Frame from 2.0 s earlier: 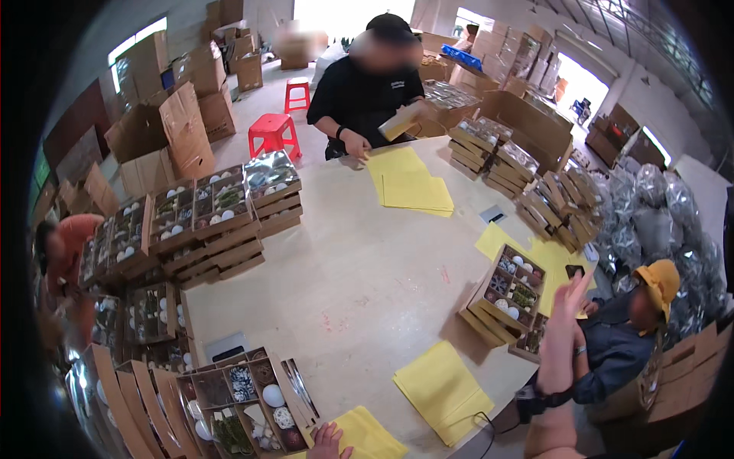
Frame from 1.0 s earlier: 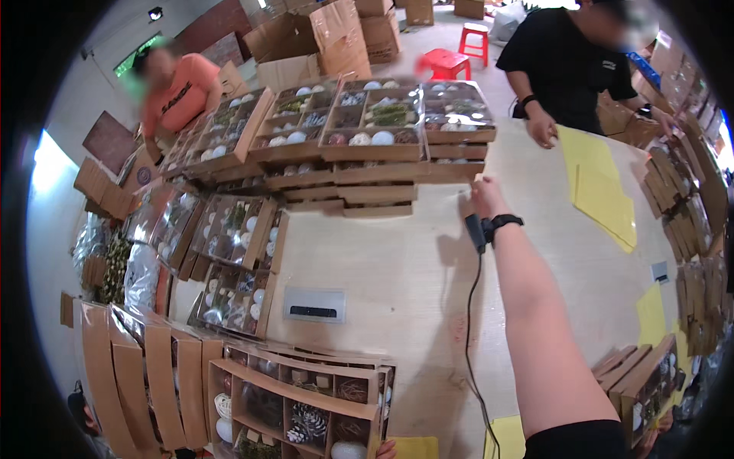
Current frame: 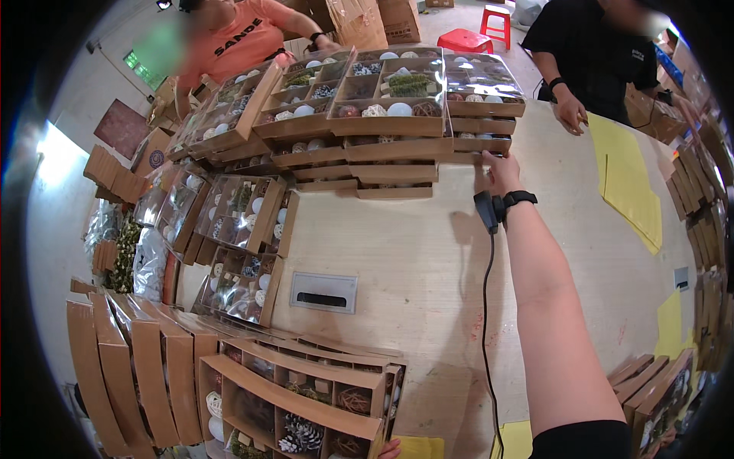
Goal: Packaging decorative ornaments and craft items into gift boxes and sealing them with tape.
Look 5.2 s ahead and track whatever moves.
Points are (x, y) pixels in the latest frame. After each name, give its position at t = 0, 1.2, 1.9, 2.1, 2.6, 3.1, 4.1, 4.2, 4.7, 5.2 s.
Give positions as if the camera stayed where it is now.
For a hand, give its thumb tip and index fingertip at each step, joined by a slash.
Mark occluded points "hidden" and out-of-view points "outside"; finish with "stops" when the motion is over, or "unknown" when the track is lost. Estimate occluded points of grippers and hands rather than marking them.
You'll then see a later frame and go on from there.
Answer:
stack of ornament gift boxes: (482, 101) (549, 202) (580, 345) (601, 370) (606, 400) (616, 368) (639, 318) (639, 321) (655, 344) (655, 344)
left hand: outside/(394, 454) outside/(394, 439) (456, 439)/(439, 409) (549, 365)/(526, 332) (526, 351)/(515, 333) (515, 323)/(537, 324) (585, 290)/(584, 304) (586, 297)/(584, 305) (505, 451)/(506, 435) outside
right hand: (481, 153)/(487, 151) (546, 269)/(555, 264) (538, 387)/(551, 381) (535, 386)/(550, 380) (535, 410)/(554, 397) (535, 408)/(555, 379) outside outside outside outside

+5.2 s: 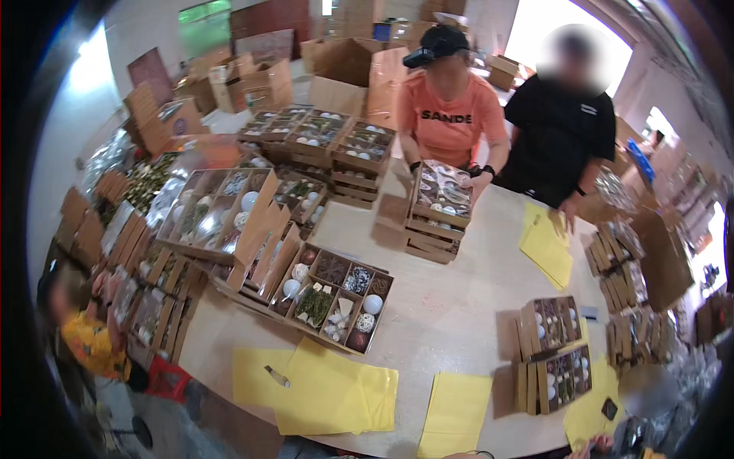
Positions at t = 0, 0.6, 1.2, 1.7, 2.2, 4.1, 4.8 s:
left hand: outside (232, 404)/(238, 403) (269, 399)/(273, 399) (283, 397)/(285, 398) (300, 407)/(304, 409) (285, 427)/(288, 418) (295, 434)/(293, 425)
right hand: outside outside outside outside outside (392, 450)/(397, 452) (390, 454)/outside

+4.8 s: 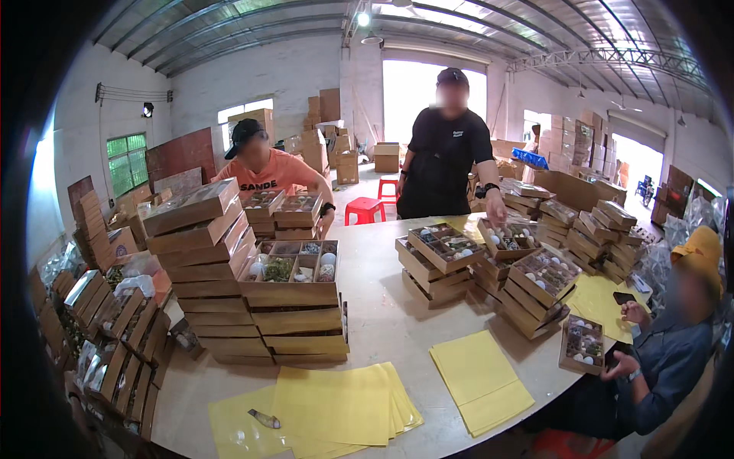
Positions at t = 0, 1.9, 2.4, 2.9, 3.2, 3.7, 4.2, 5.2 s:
left hand: outside (243, 436)/(224, 416) (243, 441)/(226, 419) (229, 425)/(220, 401) (317, 410)/(331, 377) (432, 394)/(422, 362) (420, 385)/(426, 379) (405, 390)/(418, 375)

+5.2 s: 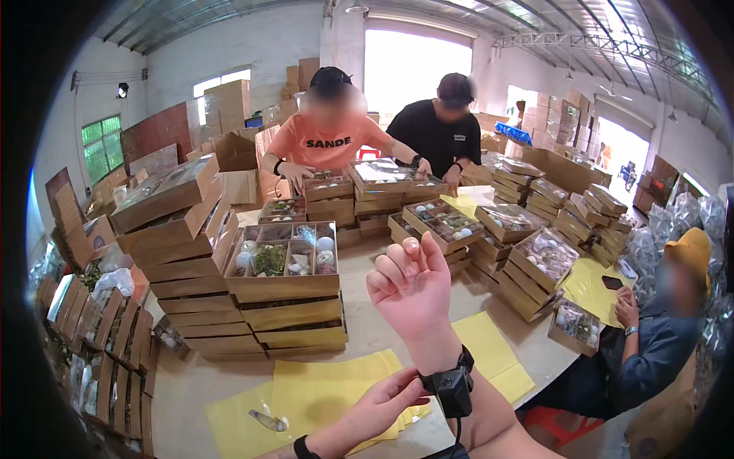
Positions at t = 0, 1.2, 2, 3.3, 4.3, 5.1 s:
left hand: (421, 384)/(429, 364) (361, 382)/(387, 360) (123, 264)/(135, 206) (155, 368)/(171, 352) (185, 311)/(195, 286) (198, 327)/(206, 315)
right hand: (429, 232)/(422, 249) (381, 266)/(376, 286) (267, 447)/(245, 406) outside (296, 442)/(275, 420) (343, 427)/(328, 390)

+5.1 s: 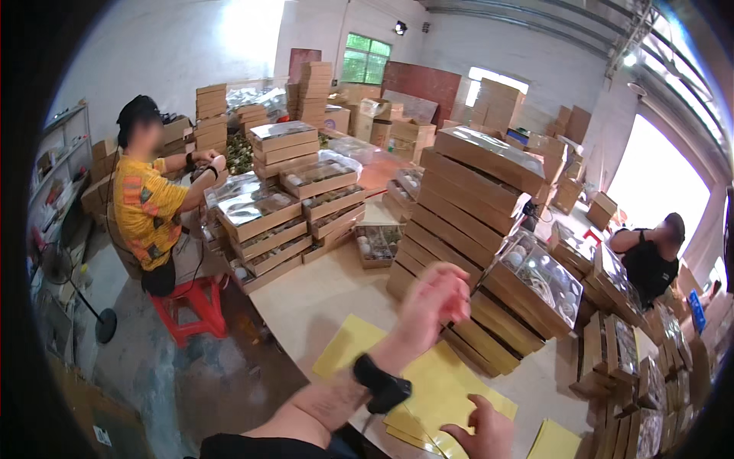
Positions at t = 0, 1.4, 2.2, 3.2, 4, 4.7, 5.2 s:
single ornament gift box: hidden (381, 313) (469, 424) outside outside outside outside
left hand: (450, 278)/(460, 275) (340, 285)/(355, 262) (432, 429)/(434, 389) outside outside outside outside
right hand: (444, 428)/(470, 397) (510, 453)/(525, 424) (505, 433)/(506, 422) outside outside outside outside

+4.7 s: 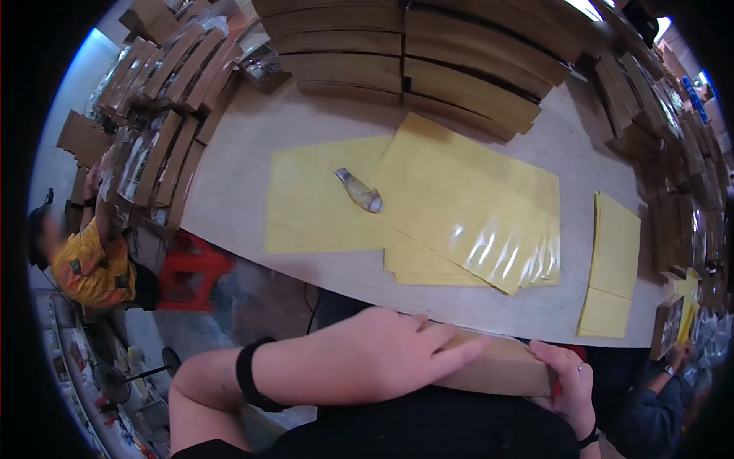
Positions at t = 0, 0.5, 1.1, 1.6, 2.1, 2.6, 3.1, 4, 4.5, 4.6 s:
single ornament gift box: (493, 367) (495, 367) (472, 345) stops
small utility knife: (359, 190) (359, 190) (359, 194) (407, 166) (413, 176) (426, 197) (430, 208) (438, 232) (449, 231) (447, 232)
fanned stack of yellow sticker sheets: (464, 207) (464, 207) (464, 207) (464, 207) (464, 207) (464, 207) (464, 207) (476, 207) (482, 211) (482, 211)
left hand: (426, 366)/(475, 336) (438, 370)/(482, 348) (372, 215)/(370, 200) (392, 196)/(399, 170) (394, 203)/(400, 179) (408, 226)/(411, 198) (475, 194)/(486, 154) (406, 258)/(409, 215) (412, 265)/(416, 235) (414, 262)/(417, 233)
right hand: (522, 391)/(540, 354) (516, 393)/(535, 361) (608, 348)/(593, 320) unknown

